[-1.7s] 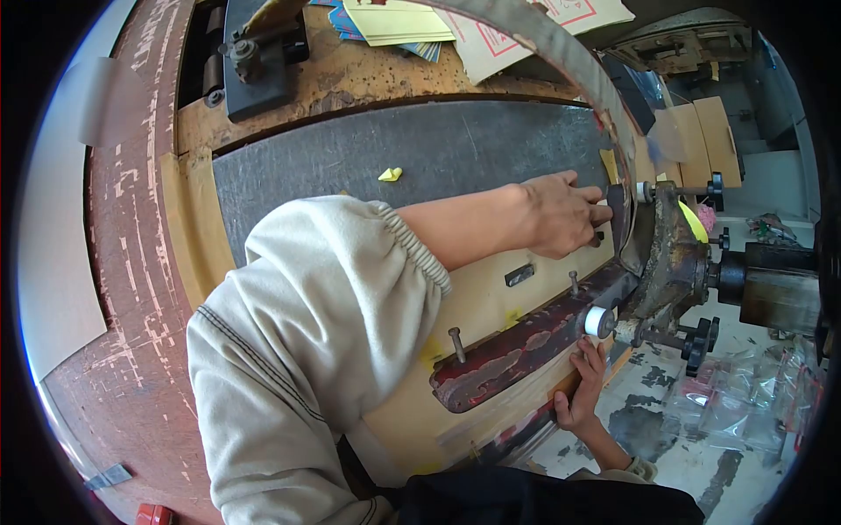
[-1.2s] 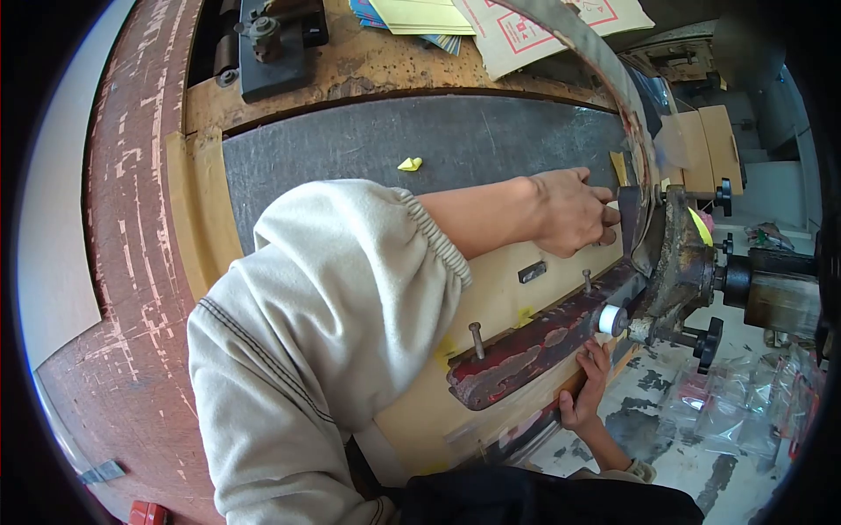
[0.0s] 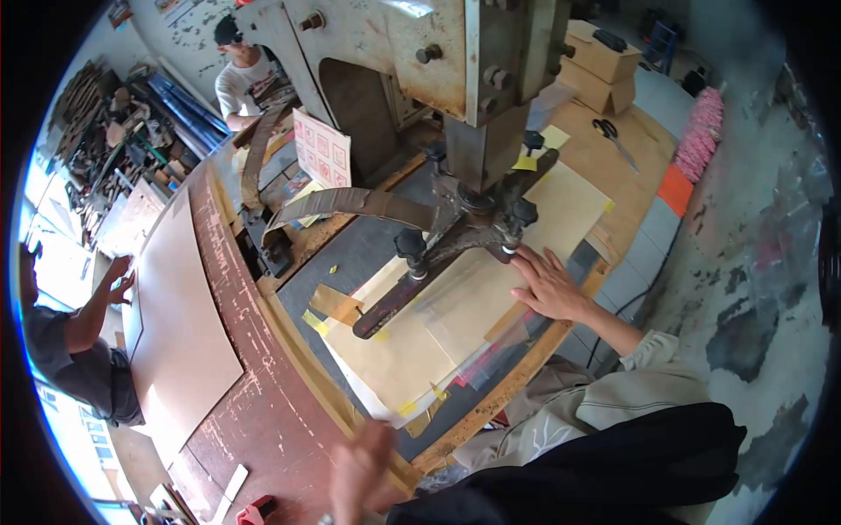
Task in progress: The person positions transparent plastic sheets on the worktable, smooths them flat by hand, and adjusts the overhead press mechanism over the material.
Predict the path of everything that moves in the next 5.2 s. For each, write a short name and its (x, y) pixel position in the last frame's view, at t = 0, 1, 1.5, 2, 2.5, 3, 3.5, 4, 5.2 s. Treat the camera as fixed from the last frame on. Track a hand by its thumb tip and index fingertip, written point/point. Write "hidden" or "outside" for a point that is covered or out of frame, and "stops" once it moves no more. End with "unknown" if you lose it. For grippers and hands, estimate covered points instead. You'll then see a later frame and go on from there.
transparent plastic sheet: (481, 304) (481, 304) (481, 304) (498, 298) (505, 306) (509, 310) (510, 305) (500, 294) (495, 276)
left hand: (388, 434)/(389, 424) (537, 438)/(532, 442) (527, 414)/(521, 412) (470, 322)/(440, 295) (466, 317)/(440, 296) (476, 317)/(436, 293) (477, 311)/(441, 292) (473, 310)/(441, 291) (467, 303)/(451, 279)
right hand: (515, 292)/(516, 256) (522, 276)/(507, 239) (519, 271)/(504, 235) (522, 269)/(510, 228) (520, 275)/(510, 229) (523, 264)/(511, 230) (523, 262)/(511, 227) (524, 258)/(520, 223) (516, 252)/(513, 215)

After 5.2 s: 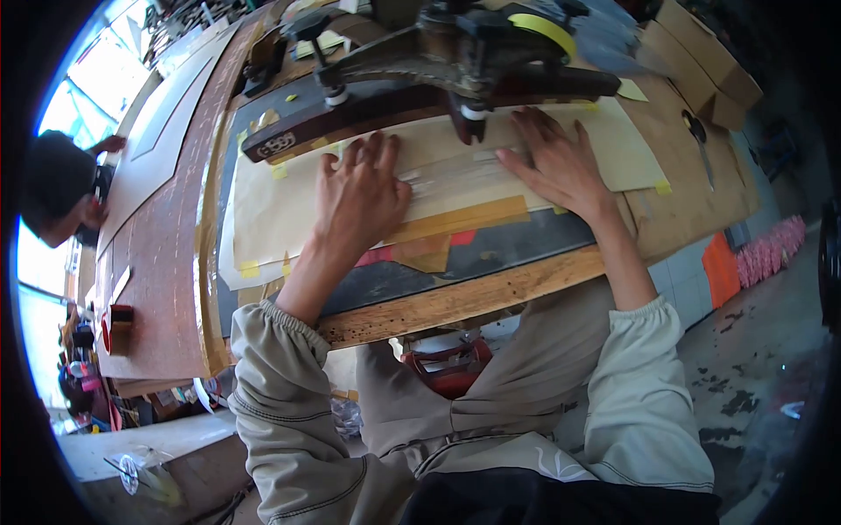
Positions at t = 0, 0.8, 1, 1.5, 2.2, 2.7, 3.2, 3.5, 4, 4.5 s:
left hand: (394, 179)/(388, 138) (407, 183)/(413, 138) (406, 180)/(412, 135) (406, 176)/(412, 136) (411, 194)/(389, 166) (410, 198)/(391, 163) (402, 297)/(370, 239) (383, 297)/(359, 267) (358, 311)/(363, 292) (358, 312)/(364, 293)
right hand: (503, 156)/(523, 114) (482, 168)/(491, 122) (478, 167)/(490, 118) (483, 164)/(503, 141) (499, 165)/(504, 142) (503, 161)/(507, 150) (505, 192)/(514, 163) (514, 197)/(520, 171) (516, 195)/(521, 176) (529, 205)/(527, 186)

